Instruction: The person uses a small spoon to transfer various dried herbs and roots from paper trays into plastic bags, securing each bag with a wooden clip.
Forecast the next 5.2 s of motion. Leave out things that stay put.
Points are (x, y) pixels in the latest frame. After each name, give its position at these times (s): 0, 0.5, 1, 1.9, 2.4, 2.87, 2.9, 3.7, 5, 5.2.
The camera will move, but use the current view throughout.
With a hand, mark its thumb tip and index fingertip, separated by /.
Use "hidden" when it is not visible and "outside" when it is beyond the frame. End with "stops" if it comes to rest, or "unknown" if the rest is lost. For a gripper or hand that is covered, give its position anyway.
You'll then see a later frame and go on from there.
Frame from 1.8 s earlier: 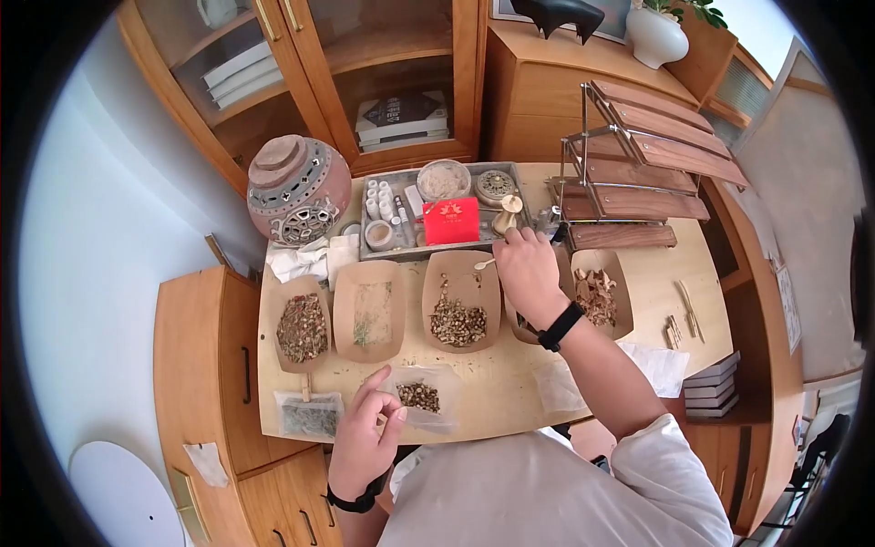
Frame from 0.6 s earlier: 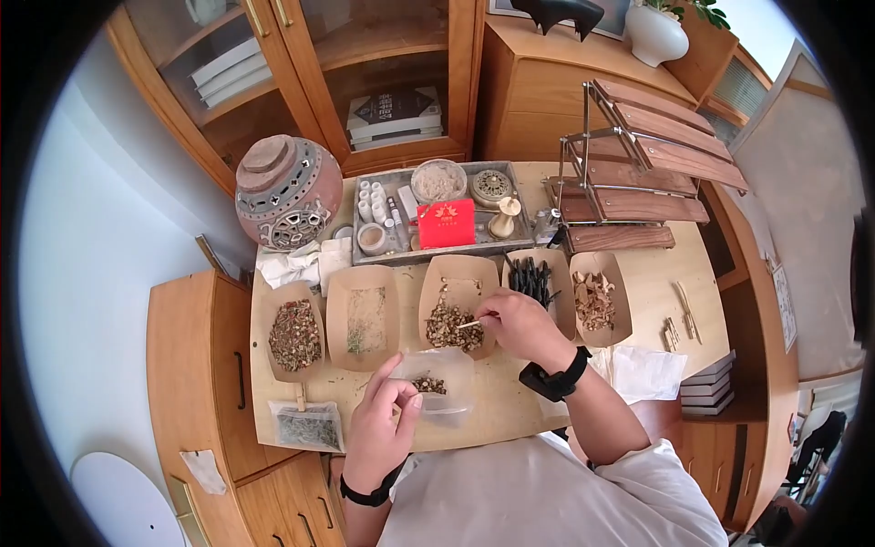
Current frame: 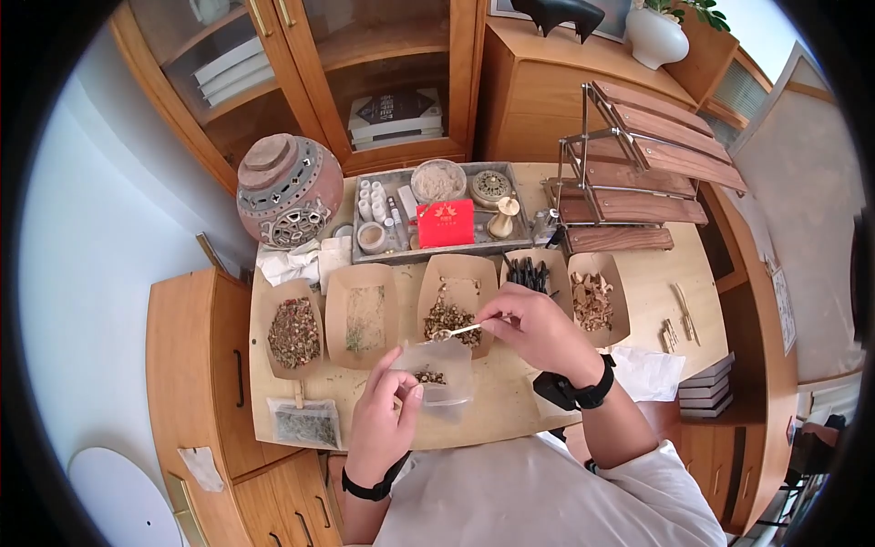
small pale spoon: (462, 330) (487, 292) (468, 320) (462, 328) (477, 290) (460, 318) (460, 318) (458, 336) (464, 323) (463, 322)
right hand: (487, 326)/(482, 322) (506, 291)/(504, 289) (487, 312)/(484, 314) (484, 322)/(479, 320) (499, 285)/(494, 285) (474, 309)/(472, 311) (474, 309)/(472, 311) (482, 327)/(477, 324) (481, 316)/(477, 315) (481, 316)/(478, 314)

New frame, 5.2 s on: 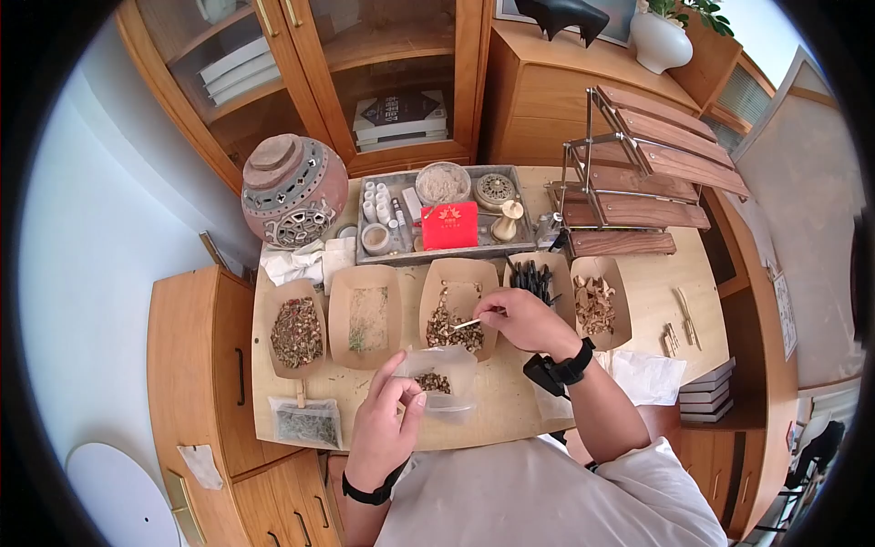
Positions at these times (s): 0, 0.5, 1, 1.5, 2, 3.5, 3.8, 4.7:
right hand: (484, 318)/(481, 316) (496, 322)/(491, 318) (503, 313)/(499, 314) (490, 321)/(486, 321) (491, 319)/(487, 319) (475, 315)/(471, 314) (488, 327)/(481, 322) (487, 324)/(482, 322)

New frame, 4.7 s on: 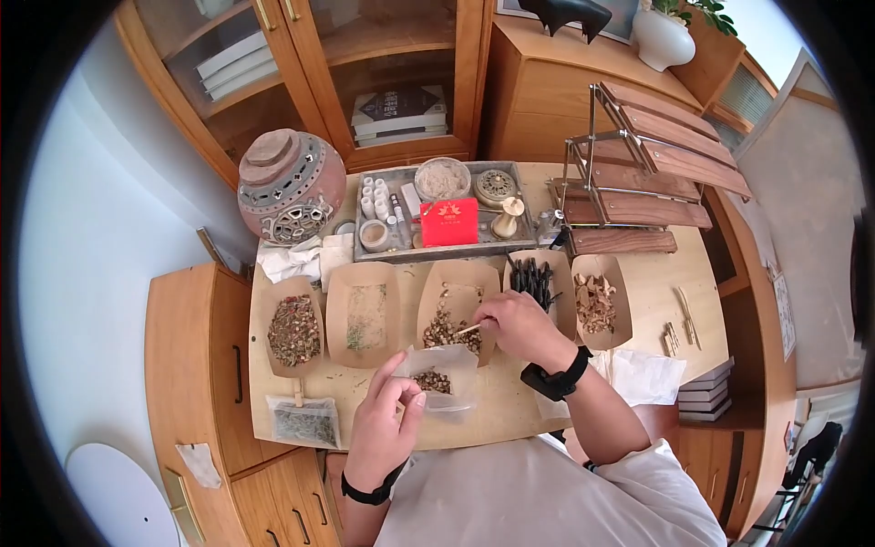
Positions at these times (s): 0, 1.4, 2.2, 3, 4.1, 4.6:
small pale spoon: (469, 330) (464, 285) (464, 327) (483, 305) (466, 327) (460, 345)
right hand: (487, 322)/(481, 321) (488, 281)/(483, 280) (483, 320)/(476, 321) (509, 310)/(499, 306) (485, 323)/(479, 321) (494, 340)/(485, 334)

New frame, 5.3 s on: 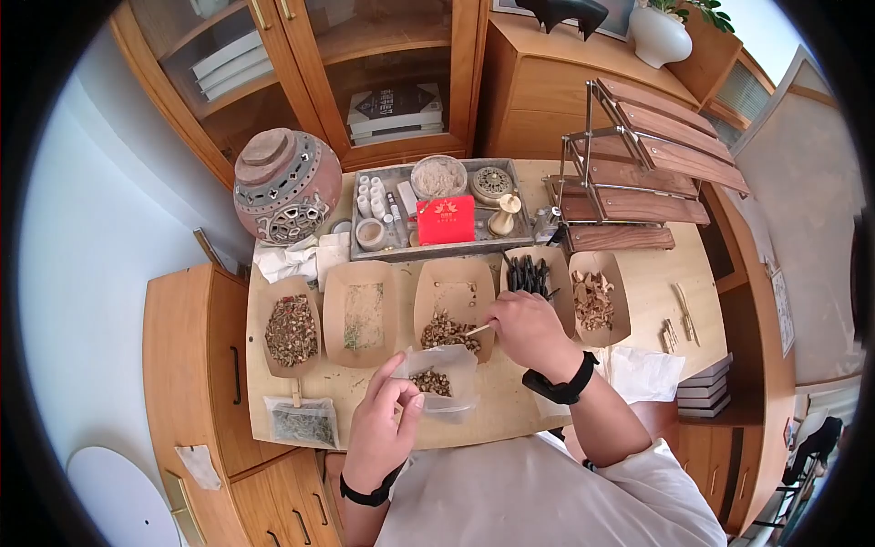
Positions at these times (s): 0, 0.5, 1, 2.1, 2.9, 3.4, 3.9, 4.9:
small pale spoon: (477, 330) (462, 333) (467, 321) (453, 324) (454, 326) (463, 356) (479, 308) (459, 321)
right hand: (496, 322)/(492, 324) (481, 326)/(472, 329) (488, 317)/(482, 317) (474, 319)/(468, 319) (474, 321)/(465, 323) (491, 346)/(482, 342) (504, 301)/(495, 301) (481, 319)/(475, 318)

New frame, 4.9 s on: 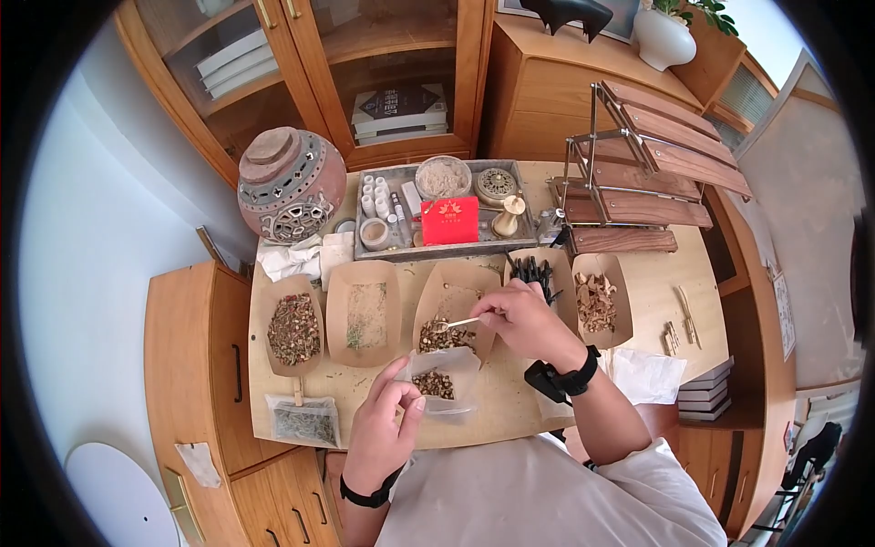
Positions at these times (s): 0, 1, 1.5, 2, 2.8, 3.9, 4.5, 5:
small pale spoon: (462, 321) (451, 315) (452, 324) (448, 326) (474, 305) (457, 326) (457, 357) (478, 347)
translucent bag of chopped roots: (437, 384) (438, 386) (438, 384) (438, 384) (432, 394) (436, 389) (434, 394) (404, 404)
left hand: (419, 403)/(413, 398) (419, 403)/(413, 401) (420, 403)/(413, 401) (420, 403)/(414, 400) (414, 413)/(408, 410) (422, 405)/(414, 404) (414, 411)/(406, 409) (380, 421)/(372, 420)
right hand: (485, 319)/(478, 319) (476, 308)/(470, 307) (473, 319)/(467, 320) (471, 321)/(464, 319) (502, 300)/(494, 299) (477, 323)/(469, 319) (495, 349)/(488, 343) (504, 335)/(497, 336)

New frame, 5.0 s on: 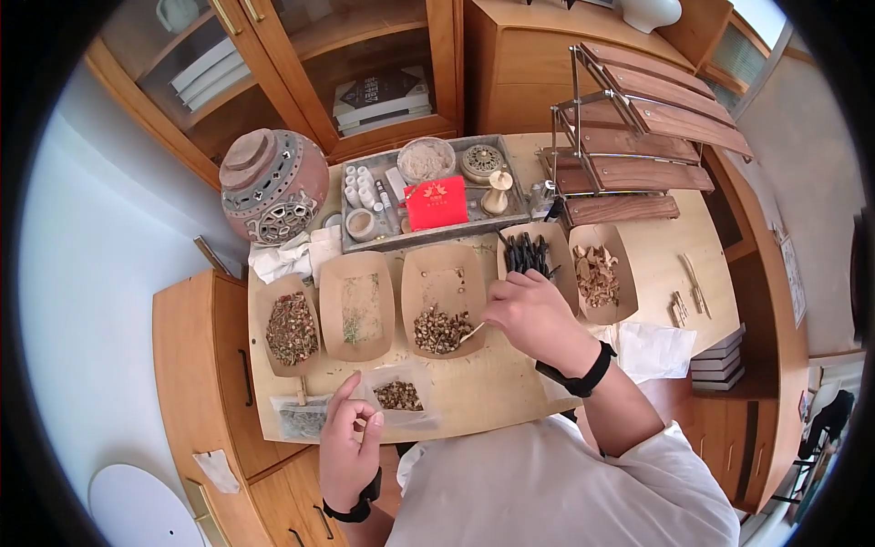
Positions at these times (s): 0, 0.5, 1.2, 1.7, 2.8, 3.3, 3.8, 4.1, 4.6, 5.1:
small pale spoon: (473, 332) (456, 332) (446, 338) (490, 293) (463, 319) (454, 321) (431, 332) (476, 284) (451, 313) (446, 319)
left hand: (377, 416)/(370, 416) (376, 416)/(370, 414) (378, 414)/(371, 413) (379, 410)/(374, 408) (384, 399)/(381, 397) stops
right hand: (499, 317)/(492, 319) (483, 324)/(477, 323) (471, 324)/(468, 322) (516, 286)/(514, 285) (483, 316)/(482, 315) (480, 318)/(476, 315) (465, 326)/(461, 320) (501, 282)/(499, 280) (472, 308)/(470, 305) (469, 313)/(467, 312)

